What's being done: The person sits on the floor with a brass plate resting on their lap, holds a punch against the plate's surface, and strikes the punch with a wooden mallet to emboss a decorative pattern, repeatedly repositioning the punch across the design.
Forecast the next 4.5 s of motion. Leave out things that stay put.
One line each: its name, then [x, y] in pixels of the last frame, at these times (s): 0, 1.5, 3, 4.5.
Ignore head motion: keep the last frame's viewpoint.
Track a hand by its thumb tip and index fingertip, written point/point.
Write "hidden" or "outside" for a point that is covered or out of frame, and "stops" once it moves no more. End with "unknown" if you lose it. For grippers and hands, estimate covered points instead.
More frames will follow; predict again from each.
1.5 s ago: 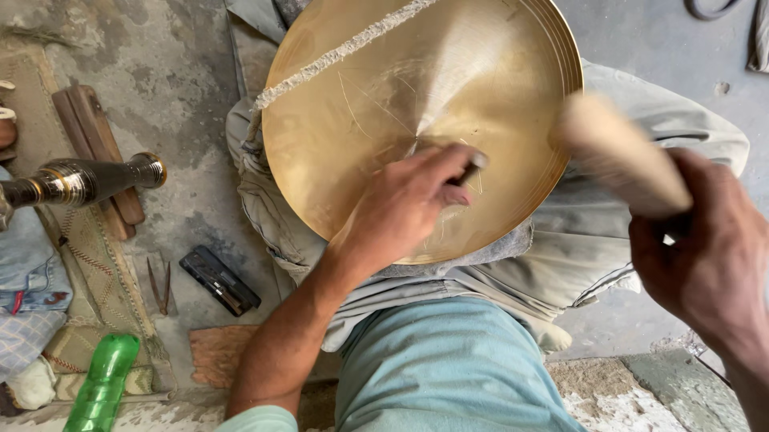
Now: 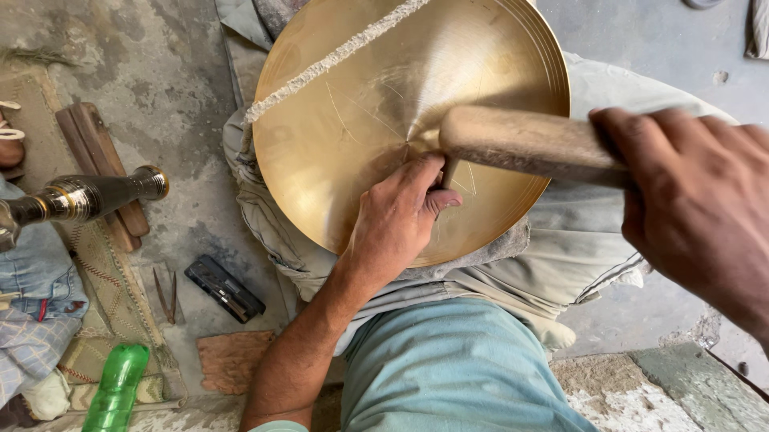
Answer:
wooden mallet stick: [571, 150] [647, 154] [599, 175] [566, 177]
metal punch: [448, 174] [466, 181] [459, 185] [439, 187]
left hand: [460, 196]/[446, 156] [452, 203]/[465, 171] [453, 212]/[457, 176] [441, 214]/[433, 183]
right hand: [628, 162]/[626, 98] [620, 219]/[666, 159] [611, 238]/[637, 161] [610, 225]/[598, 141]

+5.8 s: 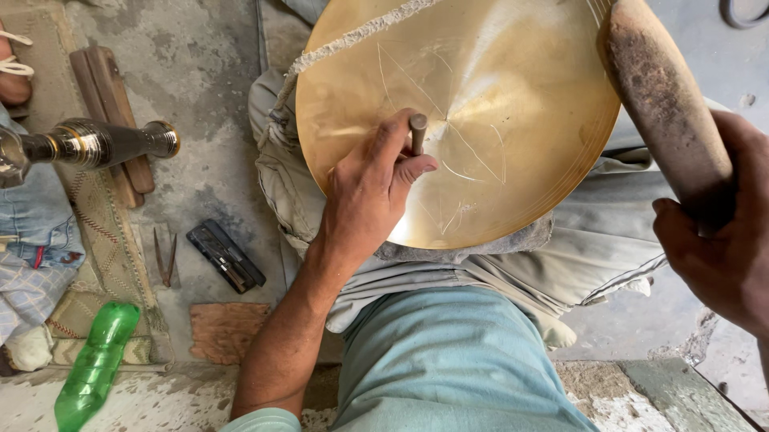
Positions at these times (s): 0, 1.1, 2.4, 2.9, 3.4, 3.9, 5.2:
wooden mallet stick: [675, 126] [614, 83] [549, 98] [528, 86] [496, 79] [475, 95] [565, 120]
metal punch: [417, 139] [423, 135] [408, 147] [397, 154] [386, 164] [380, 171] [420, 160]
left hand: [436, 163]/[415, 115] [439, 160]/[423, 114] [425, 165]/[398, 127] [421, 168]/[391, 140] [412, 176]/[382, 158] [412, 180]/[381, 174] [441, 178]/[418, 148]
right hand: [664, 201]/[709, 118] [646, 147]/[635, 66] [614, 126]/[599, 52] [600, 116]/[566, 43] [574, 106]/[525, 48] [553, 115]/[501, 52] [623, 147]/[615, 73]

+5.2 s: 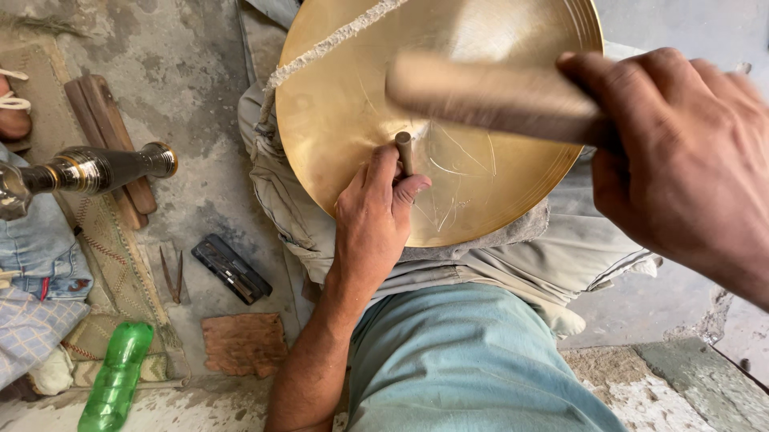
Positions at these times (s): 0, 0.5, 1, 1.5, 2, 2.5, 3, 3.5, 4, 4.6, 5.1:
wooden mallet stick: [547, 106] [518, 89] [496, 85] [479, 87] [459, 85] [445, 67] [442, 74] [445, 100] [479, 119] [650, 88] [716, 152]
metal punch: [406, 158] [401, 159] [389, 170] [384, 174] [381, 177] [380, 178] [382, 181] [384, 184] [388, 191] [304, 207] [433, 143]
left hand: [429, 174]/[403, 147] [423, 177]/[399, 158] [418, 181]/[389, 173] [413, 184]/[384, 179] [413, 186]/[385, 184] [412, 188]/[380, 181] [412, 192]/[383, 192] [416, 197]/[385, 198] [418, 198]/[385, 197] [339, 210]/[316, 199] [453, 155]/[433, 119]
right hand: [607, 127]/[592, 53] [580, 114]/[546, 35] [542, 91]/[511, 40] [533, 90]/[492, 40] [518, 72]/[465, 33] [512, 74]/[474, 28] [526, 86]/[466, 45] [513, 94]/[467, 68] [541, 100]/[482, 67] [654, 165]/[677, 86] [648, 209]/[687, 185]

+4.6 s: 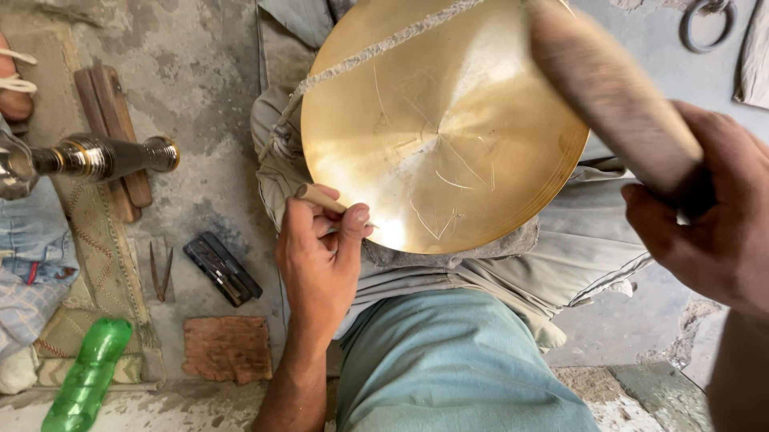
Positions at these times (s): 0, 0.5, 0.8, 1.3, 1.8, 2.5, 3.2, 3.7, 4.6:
wooden mallet stick: [637, 126] [689, 185] [667, 159] [613, 122] [616, 122] [630, 134] [629, 158] [631, 180] [642, 165]
metal punch: [330, 205] [450, 157] [470, 149] [481, 152] [488, 149] [496, 148] [505, 156] [517, 168] [466, 161]
left hand: [362, 210]/[340, 200] [467, 170]/[451, 137] [491, 164]/[474, 131] [499, 163]/[480, 131] [504, 165]/[487, 132] [508, 173]/[499, 135] [509, 181]/[512, 140] [506, 184]/[522, 157] [485, 175]/[471, 150]
right hand: [638, 190]/[659, 126] [631, 231]/[664, 211] [620, 201]/[652, 174] [668, 142]/[677, 82] [670, 146]/[670, 87] [652, 160]/[663, 117] [650, 190]/[665, 152] [635, 213]/[656, 172] [642, 200]/[672, 154]

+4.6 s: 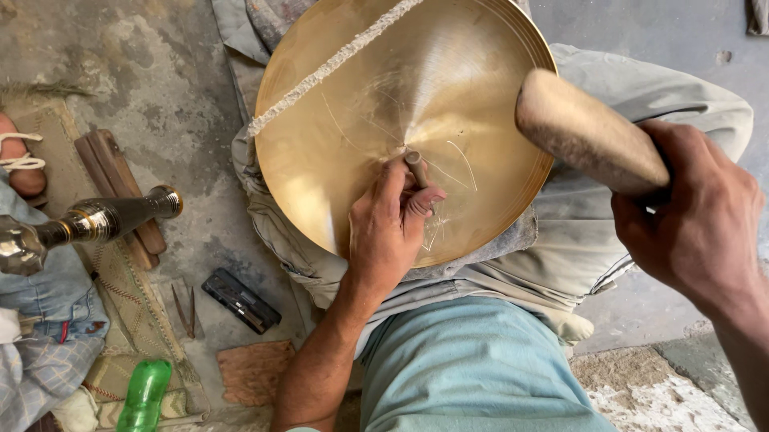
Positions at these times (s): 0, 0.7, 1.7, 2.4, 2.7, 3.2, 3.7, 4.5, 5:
wooden mallet stick: [613, 146] [558, 118] [586, 154] [575, 176] [575, 176] [567, 188] [559, 195] [564, 121] [501, 118]
metal punch: [419, 174] [432, 172] [454, 177] [452, 183] [451, 181] [449, 184] [426, 179] [378, 158] [385, 163]
left hand: [441, 186]/[422, 161] [451, 189]/[428, 165] [458, 197]/[454, 169] [452, 203]/[449, 174] [451, 206]/[449, 177] [443, 203]/[446, 181] [439, 196]/[427, 170] [399, 179]/[373, 143] [402, 177]/[380, 140]
right hand: [621, 184]/[644, 129] [606, 138]/[596, 84] [625, 188]/[630, 129] [618, 208]/[623, 153] [614, 218]/[614, 161] [611, 233]/[610, 174] [596, 244]/[594, 177] [588, 174]/[594, 98] [566, 137]/[541, 51]

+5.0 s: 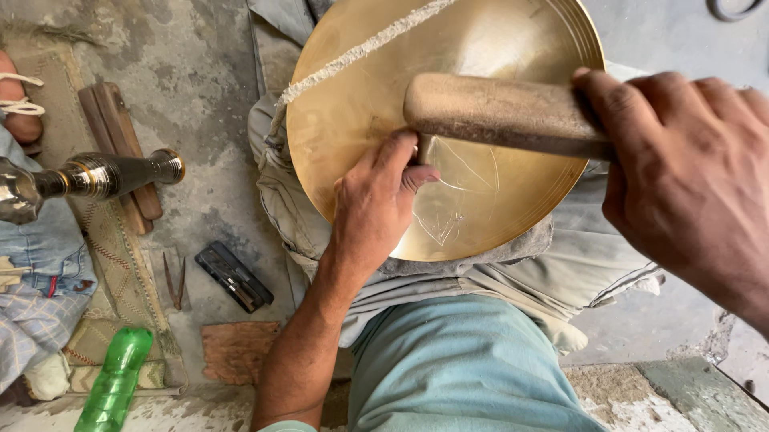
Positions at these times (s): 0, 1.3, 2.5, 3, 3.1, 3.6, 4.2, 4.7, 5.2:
wooden mallet stick: [553, 118] [542, 95] [496, 103] [497, 114] [502, 84] [535, 75] [509, 82] [491, 92] [493, 85]
metal punch: [423, 150] [408, 158] [392, 179] [392, 182] [402, 174] [409, 171] [400, 178] [398, 184] [398, 184]
left hand: [438, 166]/[421, 127] [429, 171]/[402, 142] [418, 186]/[390, 183] [419, 185]/[392, 188] [428, 186]/[399, 176] [432, 188]/[407, 167] [427, 191]/[399, 177] [426, 193]/[399, 190] [427, 195]/[400, 195]
right hand: [615, 144]/[608, 54] [612, 119]/[582, 39] [546, 103]/[517, 50] [548, 116]/[527, 47] [568, 130]/[557, 36] [596, 116]/[589, 33] [571, 111]/[541, 45] [551, 117]/[532, 57] [554, 118]/[535, 61]

